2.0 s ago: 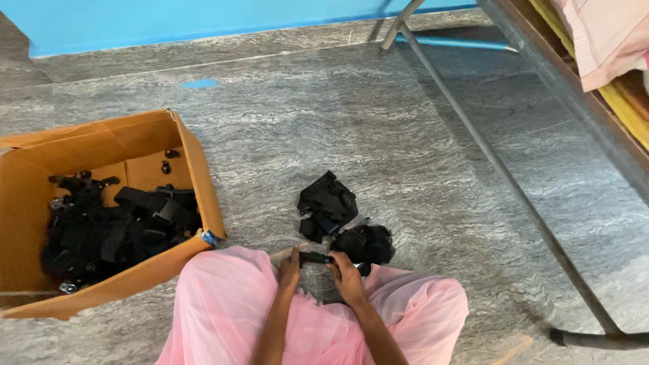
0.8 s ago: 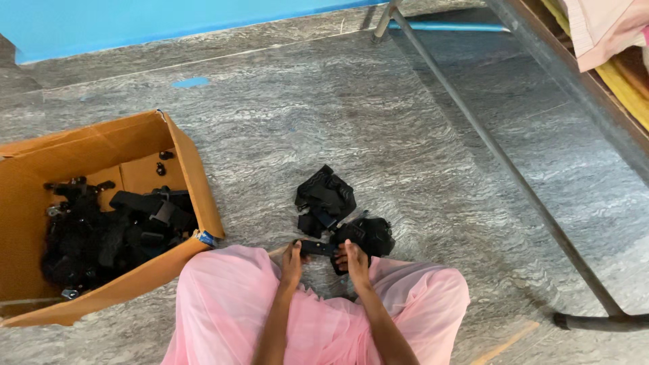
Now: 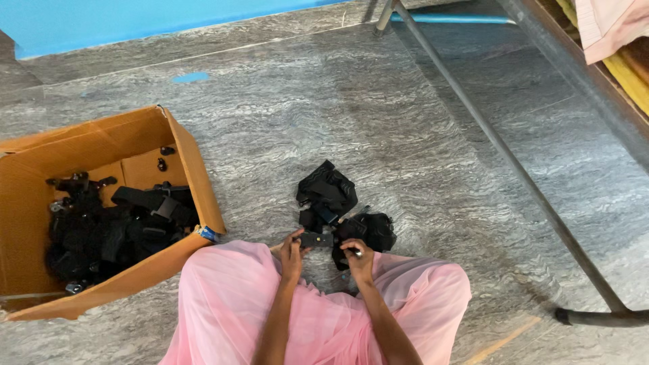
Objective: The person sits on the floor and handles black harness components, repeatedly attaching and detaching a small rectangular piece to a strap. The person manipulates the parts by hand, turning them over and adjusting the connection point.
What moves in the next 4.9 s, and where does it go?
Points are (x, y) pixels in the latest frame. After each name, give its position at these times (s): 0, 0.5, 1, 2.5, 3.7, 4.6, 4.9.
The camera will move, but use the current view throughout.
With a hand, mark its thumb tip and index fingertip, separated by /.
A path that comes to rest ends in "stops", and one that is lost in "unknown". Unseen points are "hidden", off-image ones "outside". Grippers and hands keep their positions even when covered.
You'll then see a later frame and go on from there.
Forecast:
right hand: (342, 244)/(343, 240) (342, 240)/(341, 238) (344, 243)/(347, 235) (342, 237)/(341, 237) (343, 241)/(351, 231) stops

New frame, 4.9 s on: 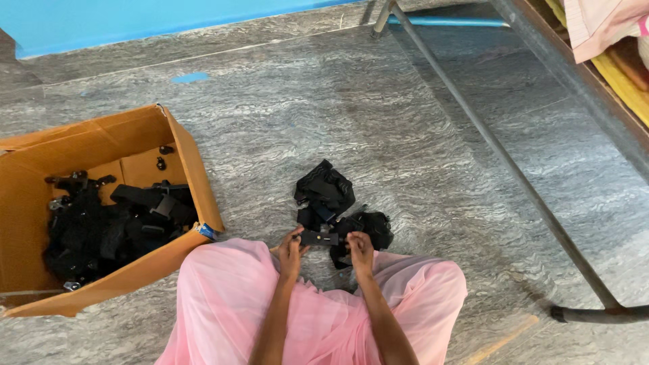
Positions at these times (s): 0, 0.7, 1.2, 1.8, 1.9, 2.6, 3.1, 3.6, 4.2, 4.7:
right hand: (348, 233)/(350, 230) (347, 238)/(347, 233) (338, 244)/(341, 234) (342, 238)/(340, 238) (338, 240)/(337, 238) (339, 238)/(338, 241) (330, 246)/(332, 242) (334, 241)/(332, 244) (332, 244)/(332, 244) (329, 248)/(331, 245)

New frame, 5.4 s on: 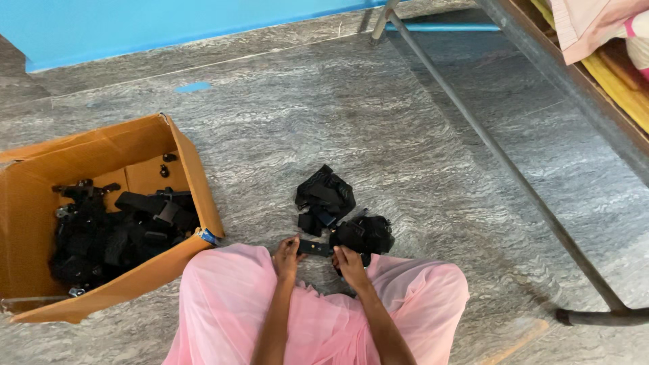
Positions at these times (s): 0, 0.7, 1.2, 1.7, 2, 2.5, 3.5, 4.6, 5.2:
black rectangular phone clamp: (315, 248) (314, 247) (315, 248) (314, 249) (313, 249) (314, 247) (331, 250) (359, 241) (338, 244)
left hand: (296, 236)/(295, 235) (296, 236)/(296, 235) (297, 237)/(298, 234) (296, 236)/(296, 235) (296, 237)/(296, 236) (297, 237)/(297, 235) (326, 248)/(324, 243) (304, 233)/(288, 211) (300, 230)/(278, 207)
right hand: (333, 248)/(334, 252) (332, 249)/(332, 249) (331, 247)/(330, 253) (330, 253)/(332, 254) (331, 251)/(332, 253) (330, 251)/(332, 254) (341, 240)/(340, 244) (355, 237)/(357, 244) (344, 243)/(345, 238)

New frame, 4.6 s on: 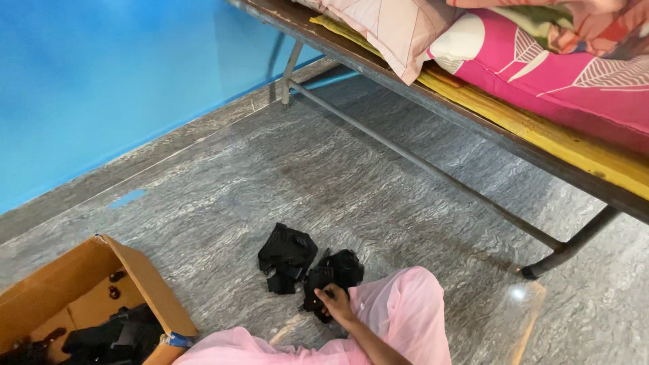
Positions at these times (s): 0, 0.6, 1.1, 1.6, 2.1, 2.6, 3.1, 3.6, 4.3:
black rectangular phone clamp: (318, 288) (301, 301) (283, 309) (273, 312) (275, 315) stops
left hand: (248, 306)/(223, 292) (247, 304)/(216, 292) (277, 313)/(267, 303) (265, 311)/(258, 312) (259, 318)/(255, 310) (262, 317)/(254, 310) (248, 318)/(253, 314) stops
right hand: (313, 286)/(318, 292) (305, 297)/(304, 291) (302, 295)/(298, 302) (296, 301)/(297, 298) (292, 303)/(291, 309) (292, 310)/(291, 298) (295, 307)/(296, 296) (295, 312)/(291, 297) (299, 301)/(298, 295)

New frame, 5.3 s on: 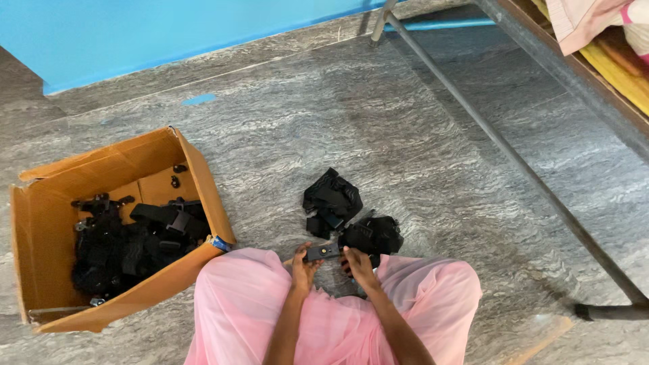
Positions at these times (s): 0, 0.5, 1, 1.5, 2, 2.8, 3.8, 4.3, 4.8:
right hand: (344, 248)/(340, 253) (344, 250)/(344, 246) (342, 250)/(341, 248) (350, 254)/(346, 243) (354, 246)/(353, 243) (343, 252)/(343, 246) (345, 249)/(354, 233) (348, 253)/(363, 232) (345, 251)/(351, 243)

